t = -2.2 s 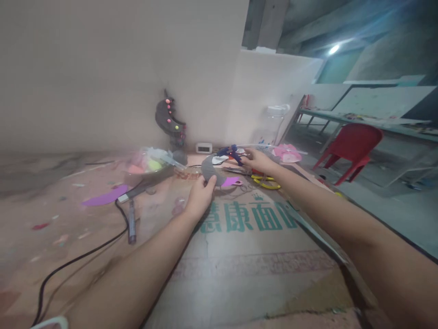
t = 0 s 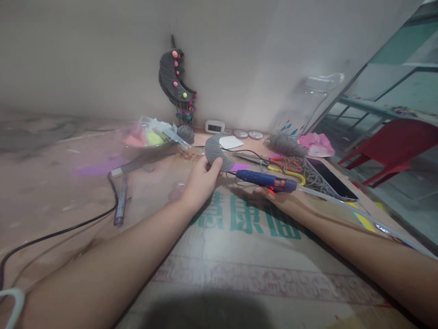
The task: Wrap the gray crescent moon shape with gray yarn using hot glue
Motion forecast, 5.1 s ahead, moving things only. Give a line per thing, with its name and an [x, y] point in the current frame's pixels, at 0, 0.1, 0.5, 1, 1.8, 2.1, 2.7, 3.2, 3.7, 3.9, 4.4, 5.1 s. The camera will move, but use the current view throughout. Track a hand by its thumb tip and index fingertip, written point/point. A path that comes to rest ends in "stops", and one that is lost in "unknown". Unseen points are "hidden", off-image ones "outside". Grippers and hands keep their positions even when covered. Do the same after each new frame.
blue hot glue gun: [266, 180] [266, 180] [266, 180] [267, 178] [269, 175] [269, 174] [267, 170] [299, 140] [252, 126] [244, 135] [246, 135] [247, 133]

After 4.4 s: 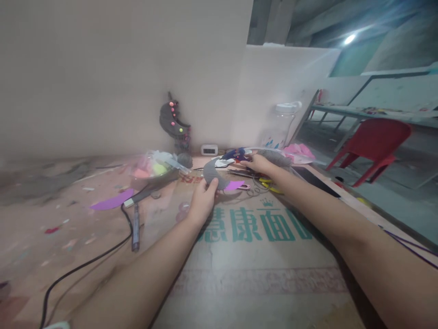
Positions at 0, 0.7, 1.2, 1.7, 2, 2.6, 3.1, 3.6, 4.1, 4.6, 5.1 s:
gray yarn-wrapped crescent: [210, 173] [206, 174] [218, 188] [217, 177] [216, 174] [222, 175] [223, 176] [220, 173] [220, 172] stops
left hand: [220, 178]/[218, 185] [218, 178]/[215, 182] [231, 188]/[224, 180] [232, 191]/[224, 184] [231, 190]/[224, 184] [232, 191]/[226, 190] [230, 189]/[225, 190] [224, 185]/[221, 184] [229, 191]/[224, 182] [228, 192]/[226, 186] [226, 188]/[225, 183]
right hand: [240, 163]/[244, 159] [227, 208]/[224, 207] [239, 193]/[237, 199] [247, 177]/[246, 183] [244, 183]/[244, 187] [244, 182]/[245, 186] [244, 181]/[243, 182] [239, 188]/[241, 192] stops

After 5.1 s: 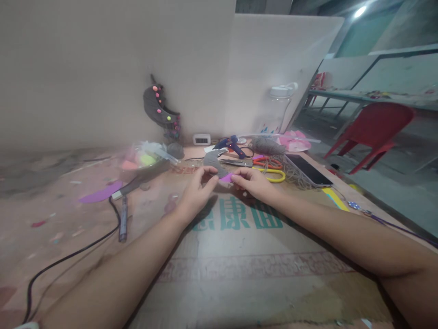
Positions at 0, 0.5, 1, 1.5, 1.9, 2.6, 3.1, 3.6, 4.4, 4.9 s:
left hand: [215, 178]/[215, 173] [212, 176]/[213, 174] [213, 176]/[214, 175] [211, 175]/[213, 174] [210, 172]/[211, 170] [218, 179]/[213, 173] [209, 173]/[213, 171] [217, 173]/[213, 174] [214, 171]/[207, 179] [214, 172]/[208, 179]
right hand: [230, 177]/[232, 183] [231, 179]/[228, 169] [231, 180]/[229, 181] [235, 171]/[231, 168] [227, 179]/[229, 185] [224, 183]/[225, 189] [225, 183]/[226, 189] [225, 183]/[227, 189] [252, 161]/[245, 163] unknown

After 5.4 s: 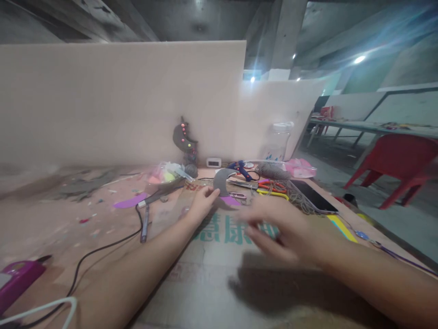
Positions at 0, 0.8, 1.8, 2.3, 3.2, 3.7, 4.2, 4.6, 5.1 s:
left hand: [222, 190]/[216, 195] [224, 188]/[220, 196] [226, 191]/[224, 195] [226, 192]/[226, 195] [227, 192]/[227, 195] [225, 190]/[225, 194] [222, 187]/[217, 195] stops
right hand: [256, 261]/[247, 245] [232, 197]/[234, 203] [230, 202]/[230, 200] [232, 195]/[235, 199] [232, 195]/[235, 199] [234, 197]/[231, 199] [236, 192]/[242, 199] [240, 189]/[240, 185] [249, 178]/[249, 168]

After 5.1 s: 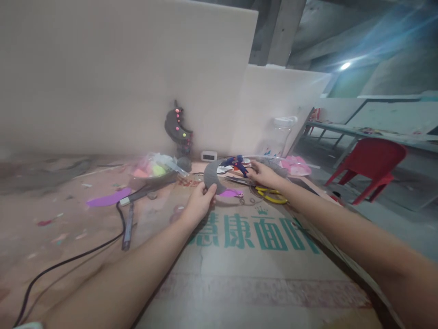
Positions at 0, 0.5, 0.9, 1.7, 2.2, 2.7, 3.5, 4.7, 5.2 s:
blue hot glue gun: [234, 161] [236, 162] [252, 166] [253, 190] [252, 192] [252, 191] [253, 191] [232, 159] [231, 161]
right hand: [246, 175]/[247, 164] [235, 171]/[238, 170] [246, 177]/[244, 176] [247, 196]/[251, 199] [246, 198]/[249, 198] [246, 198]/[250, 200] [245, 198]/[248, 198] [231, 166]/[233, 166] [234, 167]/[237, 166]

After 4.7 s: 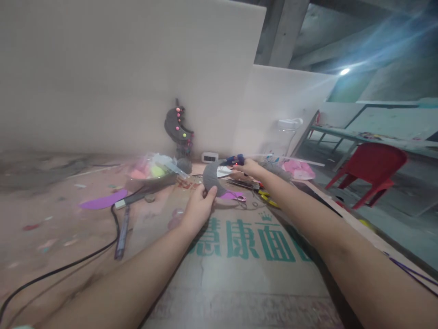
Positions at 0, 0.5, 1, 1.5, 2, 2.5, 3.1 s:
gray yarn-wrapped crescent: [210, 177] [211, 177] [209, 178] [213, 181] [219, 184] stops
left hand: [219, 186]/[215, 194] [219, 187]/[215, 194] [218, 185]/[214, 192] [221, 189]/[216, 197] [225, 194]/[220, 202] stops
right hand: [233, 169]/[235, 168] [236, 169]/[239, 169] [234, 191]/[233, 182] [241, 192]/[240, 193] [242, 188]/[242, 192] [241, 193]/[234, 185] [237, 197]/[237, 198]

